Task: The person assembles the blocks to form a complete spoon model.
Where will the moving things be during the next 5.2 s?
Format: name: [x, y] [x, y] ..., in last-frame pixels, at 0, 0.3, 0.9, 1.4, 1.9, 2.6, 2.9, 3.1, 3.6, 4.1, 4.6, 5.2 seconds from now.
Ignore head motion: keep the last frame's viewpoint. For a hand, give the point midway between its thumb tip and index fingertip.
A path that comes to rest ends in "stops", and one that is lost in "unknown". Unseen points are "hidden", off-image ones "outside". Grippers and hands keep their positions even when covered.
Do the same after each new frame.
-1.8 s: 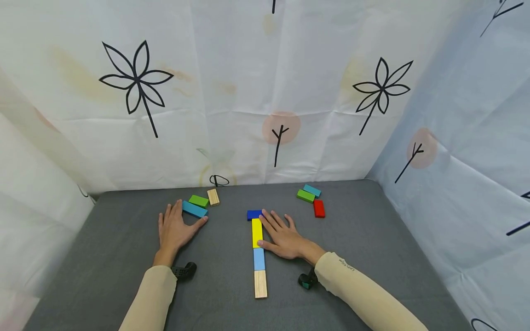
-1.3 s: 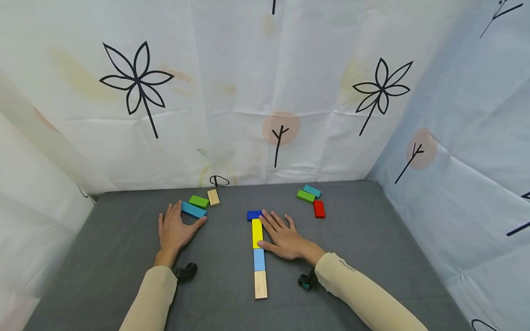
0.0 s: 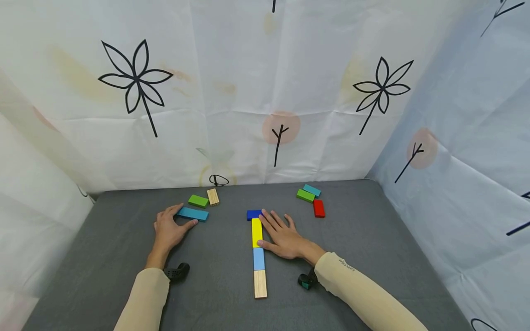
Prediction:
long teal block: [193, 214] [200, 214] [202, 214] [218, 208] [241, 205] [255, 204] stops
left hand: [185, 214] [187, 216] [190, 218] [207, 212] [231, 207] [244, 205] [244, 206] [244, 206] [245, 207] [245, 206] [253, 213] [254, 215]

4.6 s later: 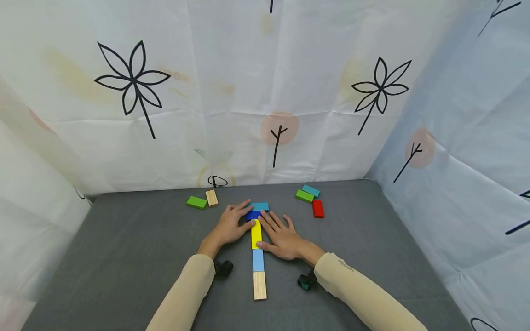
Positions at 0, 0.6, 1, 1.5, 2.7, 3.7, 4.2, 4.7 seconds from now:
green block: [196, 202] [196, 202] [196, 202] [196, 202] [196, 202] [197, 201] [219, 191] [246, 189]

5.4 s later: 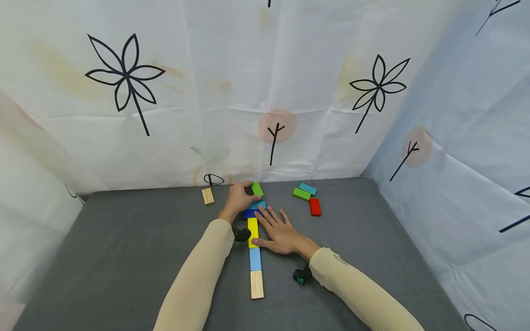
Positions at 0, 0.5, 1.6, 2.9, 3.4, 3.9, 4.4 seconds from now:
left hand: [255, 189] [260, 191] [262, 193] [259, 191] [260, 191] [250, 186] [214, 189]

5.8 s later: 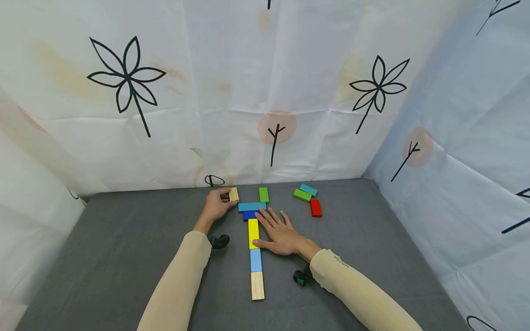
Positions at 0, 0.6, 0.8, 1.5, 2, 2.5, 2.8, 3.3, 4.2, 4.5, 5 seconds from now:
left hand: [232, 196] [235, 196] [234, 196] [236, 198] [244, 212] [247, 216] unknown

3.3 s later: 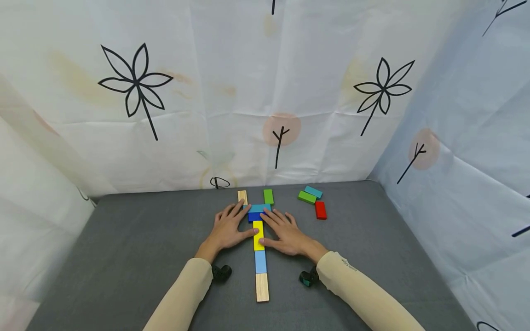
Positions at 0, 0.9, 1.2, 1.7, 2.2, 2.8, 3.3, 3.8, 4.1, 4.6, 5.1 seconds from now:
red block: [320, 211] [320, 211] [321, 210] [321, 210] [320, 212] [321, 212] [296, 204] [270, 199] [259, 197] stops
right hand: [259, 227] [306, 205] [318, 205] [319, 208] [318, 211] [321, 214] [294, 205] [267, 200] [257, 198] stops

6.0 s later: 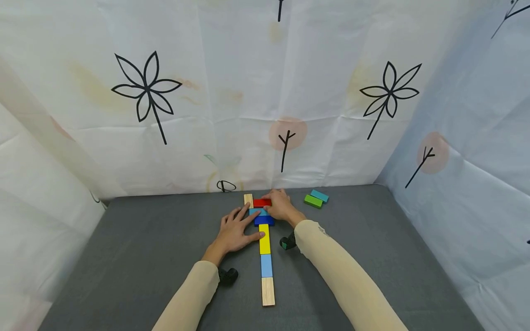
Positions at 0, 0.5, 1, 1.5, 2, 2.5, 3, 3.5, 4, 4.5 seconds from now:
green block: [313, 200] [313, 200] [313, 200] [313, 200] [313, 201] [314, 202] [304, 200] [275, 195] [265, 195] [263, 196]
right hand: [261, 203] [261, 204] [261, 201] [286, 196] [314, 201] [314, 204] [304, 201] [275, 197] [264, 195] [262, 195]

